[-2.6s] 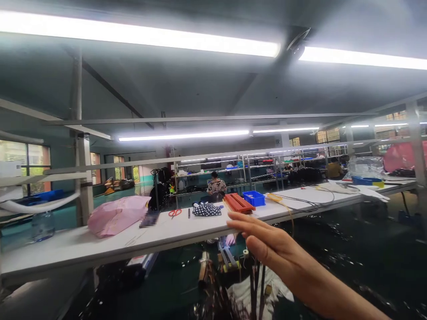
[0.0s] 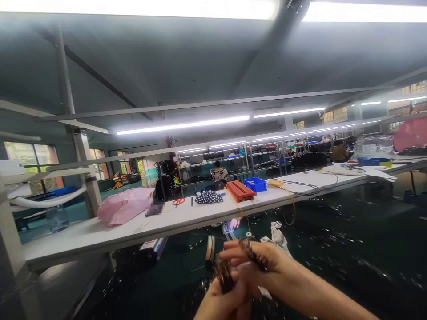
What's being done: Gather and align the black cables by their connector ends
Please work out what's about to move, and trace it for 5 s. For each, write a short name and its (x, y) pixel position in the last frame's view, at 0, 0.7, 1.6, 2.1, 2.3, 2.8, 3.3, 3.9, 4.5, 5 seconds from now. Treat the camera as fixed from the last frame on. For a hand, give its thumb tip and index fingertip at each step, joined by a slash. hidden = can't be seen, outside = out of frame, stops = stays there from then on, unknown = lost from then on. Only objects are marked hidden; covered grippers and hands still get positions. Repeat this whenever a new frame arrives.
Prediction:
bundle of black cables with metal connectors: (237, 271) (243, 262) (262, 259) (247, 260) (251, 259) (249, 265) (247, 261) (251, 257) (244, 263) (230, 255)
right hand: (241, 262)/(228, 255) (250, 269)/(245, 279) (263, 233)/(244, 232) (284, 282)/(270, 279) (276, 286)/(273, 285) (279, 305)/(274, 300) (269, 275)/(268, 281) (259, 279)/(257, 283) (271, 308)/(274, 294) (276, 270)/(263, 281)

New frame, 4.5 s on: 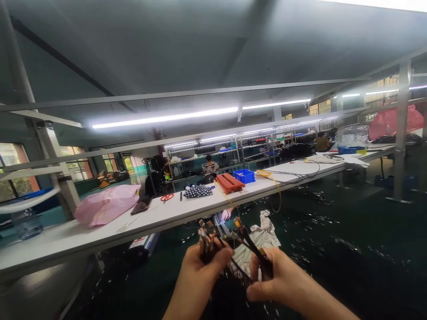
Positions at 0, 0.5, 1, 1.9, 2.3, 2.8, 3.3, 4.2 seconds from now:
bundle of black cables with metal connectors: (227, 256) (212, 250) (239, 263) (254, 223) (256, 194) (331, 175) (326, 169) (339, 145)
left hand: (233, 246)/(229, 258) (234, 248)/(229, 258) (252, 245)/(259, 227) (272, 203)/(274, 225) (280, 160)/(277, 172) (386, 143)/(382, 157) (366, 140)/(367, 151) (355, 102)/(366, 108)
right hand: (252, 297)/(256, 283) (257, 261)/(246, 272) (235, 278)/(229, 283) (251, 202)/(237, 196) (352, 269)/(353, 276) (392, 230)/(382, 231) (388, 209)/(374, 210) (398, 209)/(383, 218)

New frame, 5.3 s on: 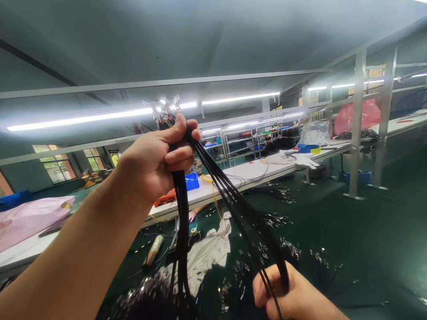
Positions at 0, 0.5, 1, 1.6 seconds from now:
bundle of black cables with metal connectors: (187, 187) (167, 155) (175, 176) (207, 186)
left hand: (185, 116)/(195, 125) (158, 94)/(165, 103) (158, 92)/(167, 95) (205, 128)/(219, 136)

